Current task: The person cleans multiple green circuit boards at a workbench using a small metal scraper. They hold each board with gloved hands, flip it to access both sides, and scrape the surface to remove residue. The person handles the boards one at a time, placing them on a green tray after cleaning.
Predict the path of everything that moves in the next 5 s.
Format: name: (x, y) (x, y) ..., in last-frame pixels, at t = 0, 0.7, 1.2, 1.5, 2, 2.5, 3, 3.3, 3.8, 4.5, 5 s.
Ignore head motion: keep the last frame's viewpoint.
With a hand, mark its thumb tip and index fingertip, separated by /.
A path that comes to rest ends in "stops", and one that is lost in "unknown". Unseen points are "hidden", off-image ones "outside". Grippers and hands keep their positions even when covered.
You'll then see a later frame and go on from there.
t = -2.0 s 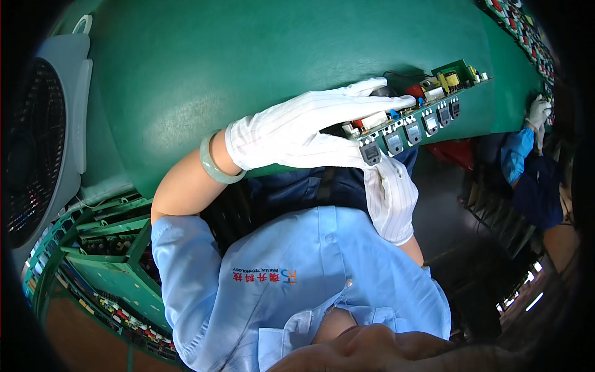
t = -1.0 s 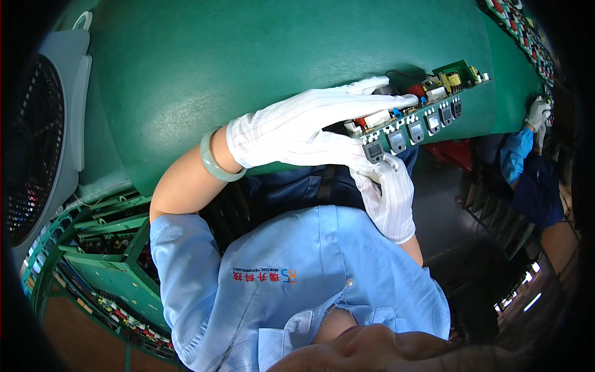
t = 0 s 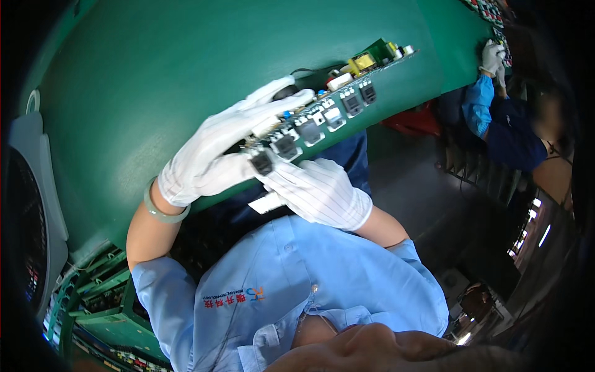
green circuit board: (329, 100) (311, 87) (331, 64) (327, 58) (286, 69) (284, 71) (282, 73) (284, 68) (289, 75) (309, 104) (303, 101)
small metal scraper: (268, 202) (379, 151) (411, 141) (445, 128) (346, 187) (276, 166) (306, 156) (339, 149) (412, 148) (369, 147) (334, 144)
left hand: (275, 169)/(296, 101) (243, 109)/(259, 92) (286, 211)/(306, 170) (224, 74)/(180, 6) (227, 95)/(226, 40) (230, 95)/(222, 37) (229, 93)/(220, 37) (231, 94)/(216, 33) (228, 107)/(217, 68) (244, 132)/(227, 104) (249, 127)/(232, 100)
right hand: (283, 195)/(262, 170) (362, 138)/(363, 121) (380, 118)/(389, 94) (413, 103)/(407, 72) (329, 164)/(328, 141) (283, 144)/(270, 109) (312, 137)/(303, 104) (342, 128)/(336, 95) (394, 115)/(393, 92) (355, 138)/(368, 126) (330, 155)/(342, 131)

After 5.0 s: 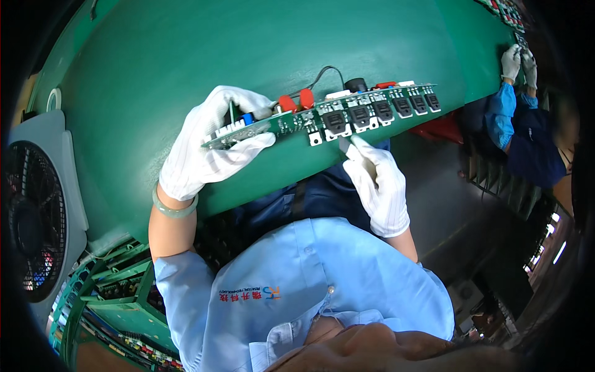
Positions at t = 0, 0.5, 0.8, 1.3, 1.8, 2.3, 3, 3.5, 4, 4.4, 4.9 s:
green circuit board: (324, 113) (325, 109) (329, 111) (288, 72) (282, 74) (279, 78) (278, 79) (284, 80) (282, 76) stops
small metal scraper: (355, 154) (313, 183) (415, 145) (419, 80) (409, 87) (411, 87) (413, 88) (417, 86) (415, 74) stops
left hand: (270, 137)/(254, 111) (269, 136)/(252, 112) (271, 139)/(251, 110) (220, 74)/(221, 52) (210, 73)/(213, 54) (146, 62)/(202, 39) (143, 72)/(187, 48) (147, 77)/(182, 56) (158, 70)/(196, 51) stops
right hand: (351, 165)/(363, 142) (318, 178)/(310, 146) (406, 129)/(412, 108) (392, 77)/(379, 57) (380, 93)/(360, 70) (381, 90)/(361, 67) (386, 90)/(367, 65) (387, 83)/(374, 60) (392, 74)/(377, 53) stops

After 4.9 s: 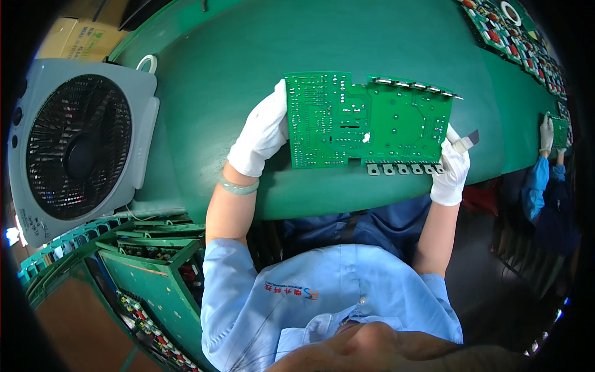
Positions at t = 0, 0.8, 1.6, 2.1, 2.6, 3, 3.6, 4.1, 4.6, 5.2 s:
green circuit board: (368, 122) (351, 114) (351, 109) (352, 110) (351, 107) (351, 108) (370, 123) (374, 130) stops
small metal scraper: (465, 143) (448, 132) (362, 133) (360, 133) (398, 142) (439, 116) (463, 130) stops
left hand: (279, 84)/(308, 82) (271, 70)/(320, 77) (278, 68)/(299, 81) (281, 68)/(296, 75) (286, 69)/(307, 73) (289, 89)/(282, 63) (284, 77)/(323, 84) (287, 88)/(318, 91) (285, 90)/(318, 91) (289, 88)/(328, 88)
right hand: (445, 140)/(438, 121) (426, 132)/(421, 121) (373, 140)/(370, 123) (370, 140)/(367, 122) (399, 132)/(404, 129) (426, 121)/(425, 107) (447, 135)/(442, 120) stops

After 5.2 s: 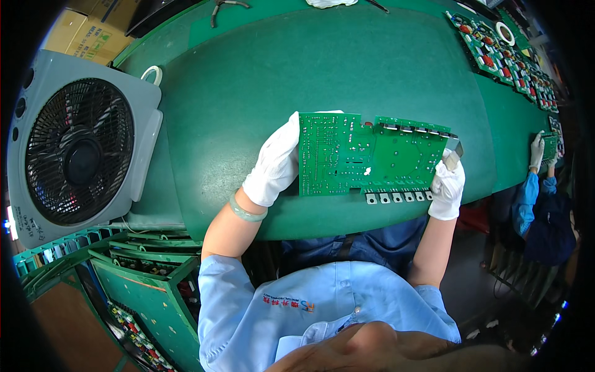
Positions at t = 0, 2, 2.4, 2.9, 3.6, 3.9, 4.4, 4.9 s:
green circuit board: (370, 155) (267, 58) (309, 83) (334, 110) (350, 137) (347, 140) (364, 148) (362, 144)
small metal scraper: (453, 158) (465, 235) (357, 175) (454, 226) (430, 135) (429, 138) (458, 153) (442, 138)
left hand: (297, 114)/(332, 116) (220, 94)/(220, 79) (252, 97)/(250, 86) (282, 109)/(280, 94) (314, 127)/(313, 97) (298, 110)/(290, 99) (295, 148)/(303, 133) (300, 120)/(300, 116)
right hand: (439, 162)/(436, 149) (458, 221)/(459, 207) (356, 189)/(348, 162) (457, 222)/(455, 197) (416, 143)/(407, 137) (413, 146)/(408, 143) (445, 150)/(432, 147) (427, 139)/(421, 138)

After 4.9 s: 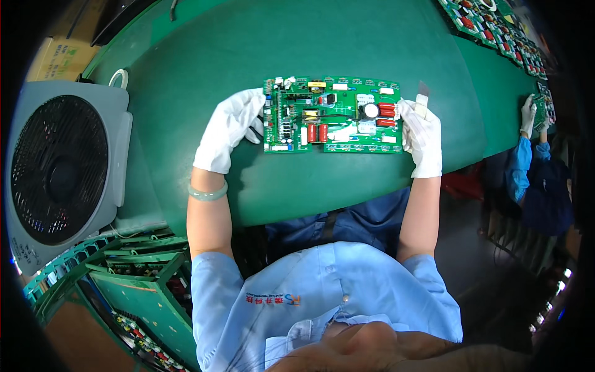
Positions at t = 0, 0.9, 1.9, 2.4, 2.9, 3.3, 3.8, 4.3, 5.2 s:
green circuit board: (333, 115) (333, 125) (329, 126) (326, 129) (326, 128) (325, 125) stops
small metal scraper: (422, 102) (435, 130) (430, 137) (430, 136) (431, 131) (430, 126) (425, 115) (428, 121) (425, 115)
left hand: (262, 99)/(265, 95) (254, 92)/(260, 87) (244, 92)/(248, 83) (236, 100)/(246, 88) (240, 100)/(249, 88) (242, 103)/(251, 88) (247, 104)/(255, 89) (248, 113)/(252, 93) (252, 105)/(260, 92)
right hand: (405, 104)/(399, 104) (411, 131)/(403, 133) (406, 140)/(400, 141) (406, 139)/(402, 143) (408, 135)/(405, 142) (409, 129)/(399, 132) (404, 119)/(395, 116) (407, 123)/(398, 124) (406, 119)/(398, 113)

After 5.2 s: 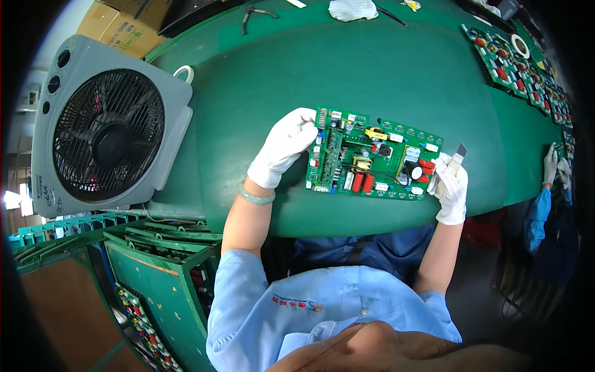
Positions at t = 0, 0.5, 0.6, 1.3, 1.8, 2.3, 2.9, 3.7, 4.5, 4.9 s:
left hand: (315, 128)/(322, 118) (308, 118)/(321, 118) (309, 119)/(321, 118) (310, 115)/(321, 116) (316, 116)/(320, 112) (322, 116)/(321, 111) (323, 116)/(322, 111) (323, 120)/(313, 115) (340, 146)/(342, 119) (340, 144)/(341, 119)
right hand: (440, 162)/(433, 156) (441, 160)/(432, 151) (440, 160)/(432, 151) (440, 159)/(432, 151) (438, 158)/(431, 149) (437, 157)/(431, 147) (438, 155)/(436, 141) (433, 157)/(431, 144) (443, 151)/(439, 141) (442, 150)/(438, 140)

